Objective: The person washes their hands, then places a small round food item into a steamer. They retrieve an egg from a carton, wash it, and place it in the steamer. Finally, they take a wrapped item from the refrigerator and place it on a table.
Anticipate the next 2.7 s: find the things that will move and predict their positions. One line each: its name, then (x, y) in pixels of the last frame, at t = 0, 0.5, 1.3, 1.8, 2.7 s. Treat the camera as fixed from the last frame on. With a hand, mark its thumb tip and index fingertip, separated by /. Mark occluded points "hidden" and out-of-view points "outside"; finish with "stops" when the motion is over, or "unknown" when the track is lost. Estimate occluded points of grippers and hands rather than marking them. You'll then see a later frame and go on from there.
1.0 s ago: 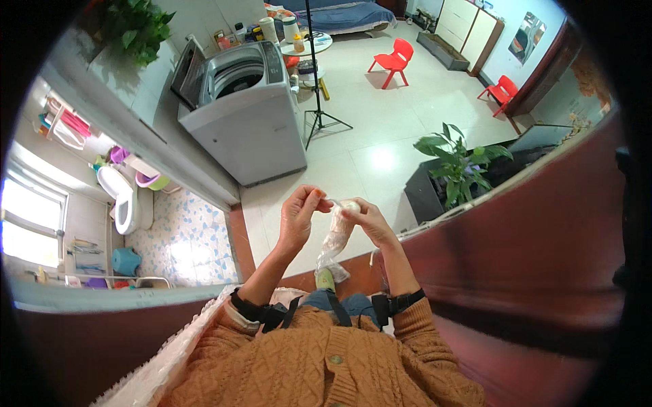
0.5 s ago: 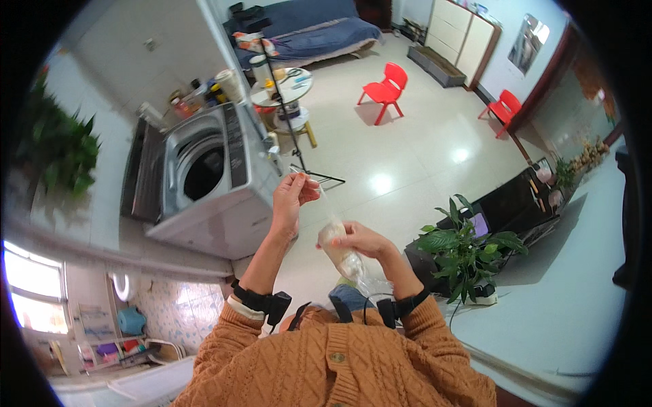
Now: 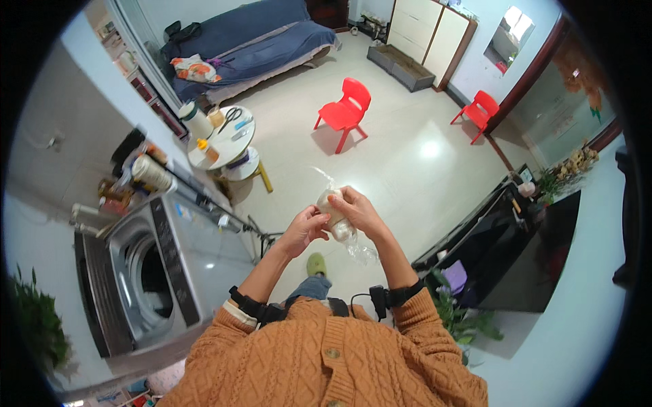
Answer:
plastic-wrapped white food item: (336, 215) (328, 88) (270, 45) (229, 45) (175, 65)
left hand: (326, 213)/(332, 209) (323, 89)/(323, 88) (266, 48)/(267, 45) (225, 44)/(226, 45) (173, 66)/(172, 71)
right hand: (332, 197)/(331, 195) (345, 95)/(347, 101) (276, 39)/(275, 43) (233, 40)/(234, 43) (173, 61)/(171, 64)

